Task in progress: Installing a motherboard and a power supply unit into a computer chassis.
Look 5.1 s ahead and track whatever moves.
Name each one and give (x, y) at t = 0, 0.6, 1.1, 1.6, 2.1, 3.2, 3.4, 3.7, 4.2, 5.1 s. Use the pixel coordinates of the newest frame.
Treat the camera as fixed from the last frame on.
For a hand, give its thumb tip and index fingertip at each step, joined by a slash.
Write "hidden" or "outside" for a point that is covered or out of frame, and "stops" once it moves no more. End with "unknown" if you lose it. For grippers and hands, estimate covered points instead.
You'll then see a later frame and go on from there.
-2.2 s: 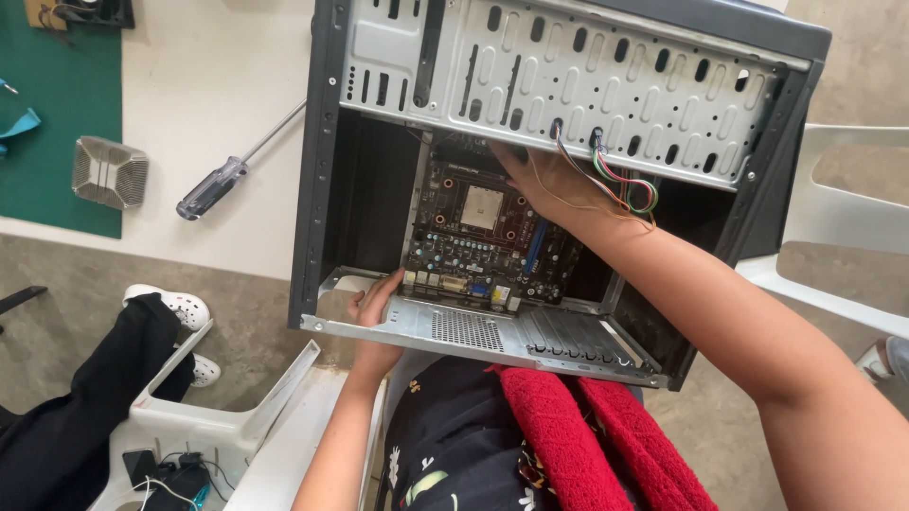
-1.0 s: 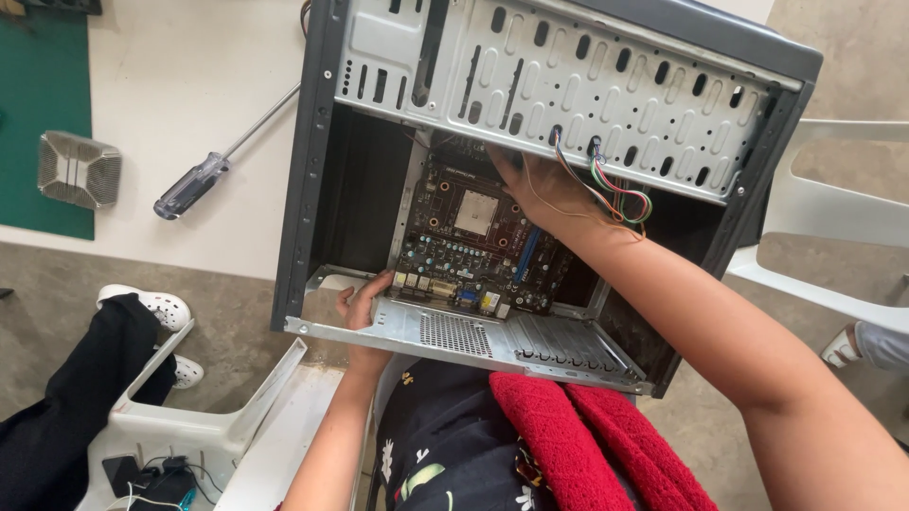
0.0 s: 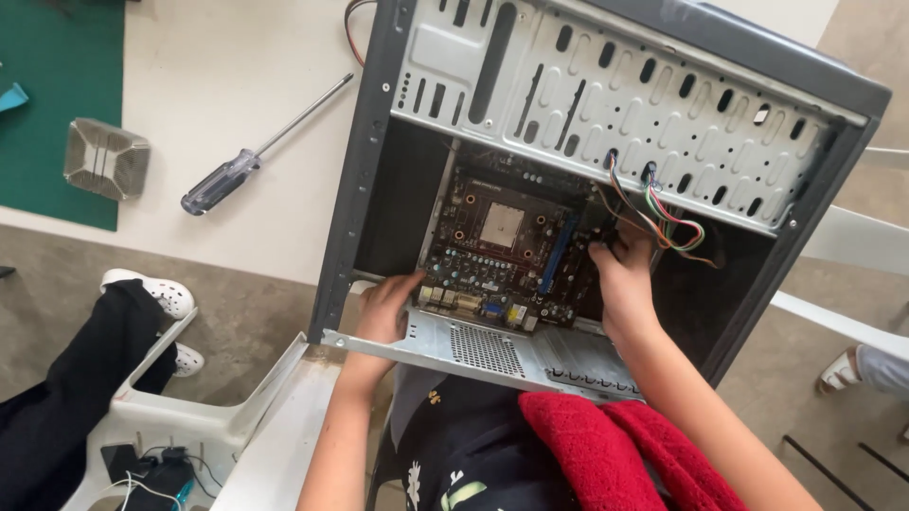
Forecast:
black motherboard: (511, 246) (519, 248) (522, 249) (526, 249) (529, 250) (524, 251) (524, 249) (521, 247) (518, 248) (549, 253)
left hand: (403, 316)/(421, 272) (476, 202)/(454, 202) (479, 215)/(444, 209) (490, 225)/(452, 212) (495, 225)/(459, 212) (464, 233)/(443, 219) (466, 229)/(446, 207) (464, 223)/(433, 198) (553, 441)/(550, 434) (597, 374)/(552, 320)
right hand: (588, 238)/(625, 221) (579, 258)/(612, 244) (580, 269)/(617, 253) (585, 269)/(624, 253) (586, 276)/(619, 258) (586, 274)/(623, 247) (585, 273)/(626, 246) (584, 271)/(621, 250) (588, 265)/(623, 232) (601, 259)/(616, 257)

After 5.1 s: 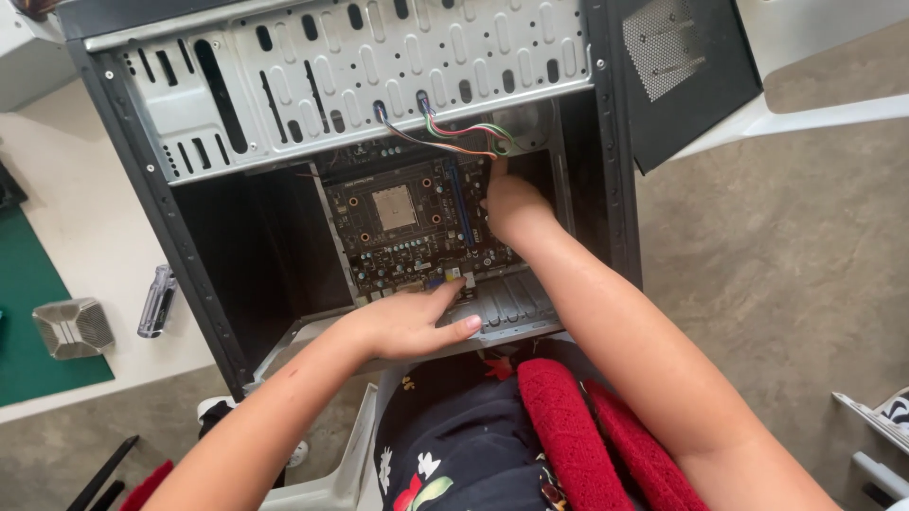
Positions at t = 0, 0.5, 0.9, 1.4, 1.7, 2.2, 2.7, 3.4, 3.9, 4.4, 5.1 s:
left hand: (484, 317)/(461, 284) (495, 313)/(479, 283) (495, 295)/(477, 278) (440, 318)/(432, 276) (334, 263)/(293, 236) (364, 221)/(327, 211) (337, 203)/(320, 216) (343, 214)/(339, 219) (340, 218)/(332, 228) (336, 216)/(333, 227) (343, 208)/(333, 212)
right hand: (477, 206)/(503, 195) (486, 204)/(507, 160) (482, 207)/(501, 171) (486, 205)/(498, 155) (493, 219)/(506, 153) (482, 209)/(499, 195) (477, 218)/(502, 194) (482, 221)/(510, 181) (486, 217)/(513, 183) (489, 218)/(514, 178) (487, 214)/(514, 189)

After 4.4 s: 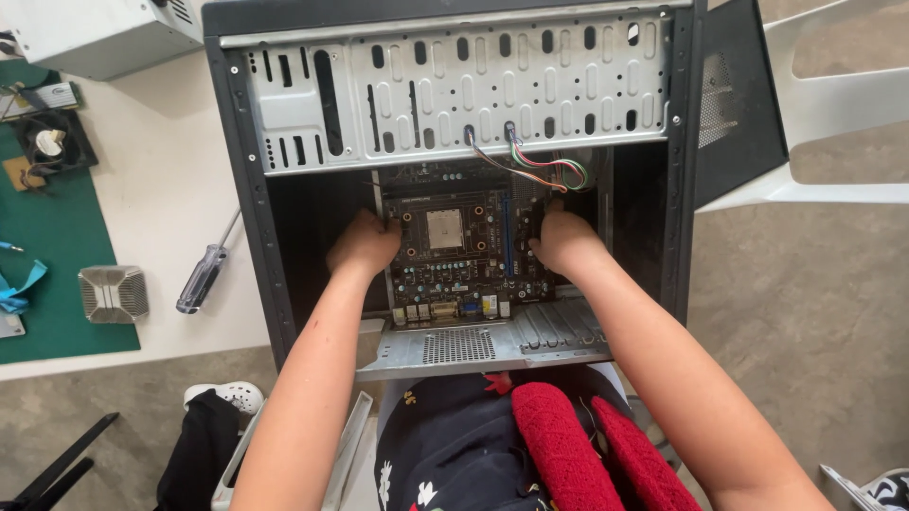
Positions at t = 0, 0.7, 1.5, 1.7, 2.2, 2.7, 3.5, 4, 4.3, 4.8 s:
left hand: (393, 222)/(384, 231) (393, 215)/(381, 217) (397, 217)/(384, 215) (398, 218)/(382, 216) (398, 216)/(370, 201) (442, 263)/(403, 246) (490, 330)/(470, 316) (522, 329)/(483, 314) (525, 321)/(484, 311) (527, 320)/(495, 299)
right hand: (534, 243)/(561, 209) (534, 240)/(560, 219) (535, 247)/(569, 210) (534, 252)/(566, 215) (533, 253)/(560, 213) (533, 256)/(563, 214) (490, 204)/(499, 157) (468, 222)/(484, 163) (481, 213)/(487, 151) (490, 223)/(484, 159)

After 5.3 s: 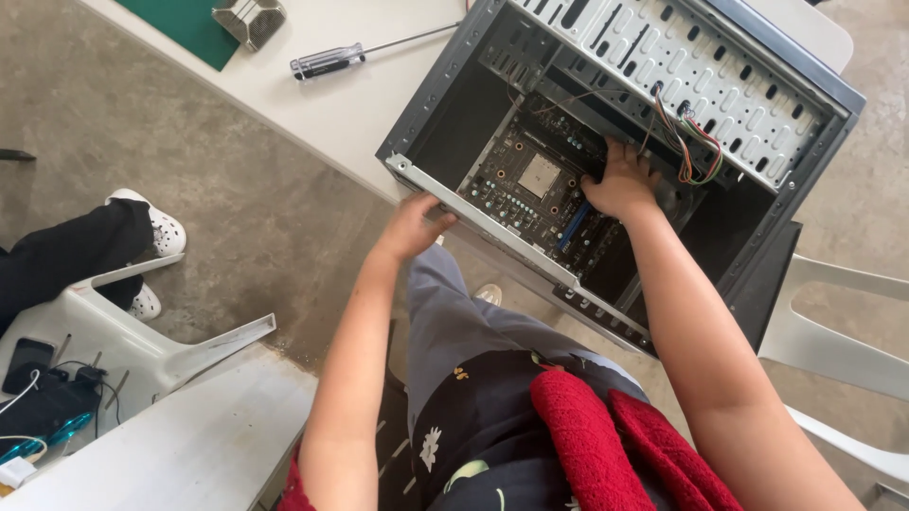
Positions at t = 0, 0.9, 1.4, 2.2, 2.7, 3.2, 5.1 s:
black motherboard: (547, 194) (545, 191) (543, 182) (542, 195) (542, 181) stops
left hand: (459, 214)/(453, 200) (457, 210)/(465, 191) (443, 209)/(467, 189) (442, 179)/(464, 204) (440, 188)/(461, 211) (449, 180)/(466, 200) outside
right hand: (584, 177)/(610, 140) (588, 175)/(613, 134) (587, 168)/(617, 130) (611, 164)/(631, 156) (550, 137)/(556, 121) (509, 191)/(495, 203) unknown

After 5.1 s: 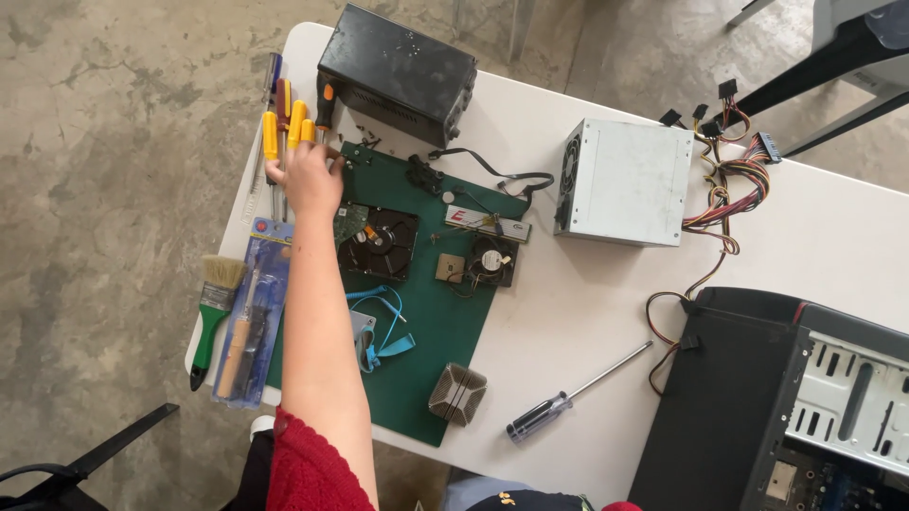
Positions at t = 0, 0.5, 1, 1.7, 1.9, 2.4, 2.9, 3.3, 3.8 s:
screwdriver with clear dark handle: (570, 397) (570, 397) (570, 397) (563, 379) (570, 405) outside outside outside outside
small screw: hidden (332, 147) (350, 237) (518, 388) (570, 434) outside outside outside outside
left hand: (342, 156)/(335, 155) (339, 148)/(337, 152) (344, 236)/(357, 243) (466, 444)/(479, 451) (489, 453)/(506, 452) outside outside outside outside

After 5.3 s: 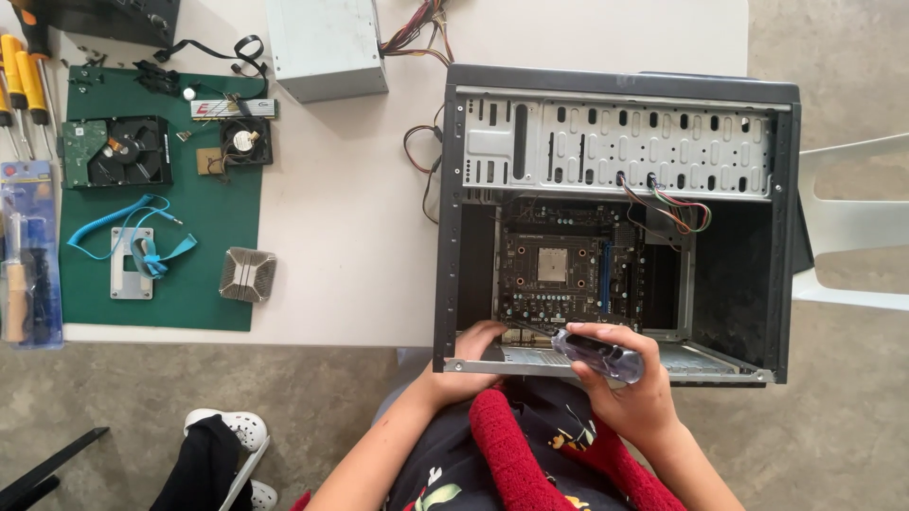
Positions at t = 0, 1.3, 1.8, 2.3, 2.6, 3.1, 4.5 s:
screwdriver with clear dark handle: (560, 338) (546, 351) (574, 340) (582, 347) (582, 347) (586, 339) (535, 331)
left hand: (510, 368)/(507, 329) (509, 366)/(499, 306) (496, 326)/(503, 309) (501, 326)/(504, 322) (501, 325)/(502, 322) (504, 328)/(505, 320) (490, 350)/(489, 326)
right hand: (577, 366)/(602, 337) (556, 383)/(576, 355) (613, 366)/(641, 340) (619, 373)/(648, 346) (618, 376)/(647, 348) (624, 356)/(648, 331) (541, 359)/(563, 319)

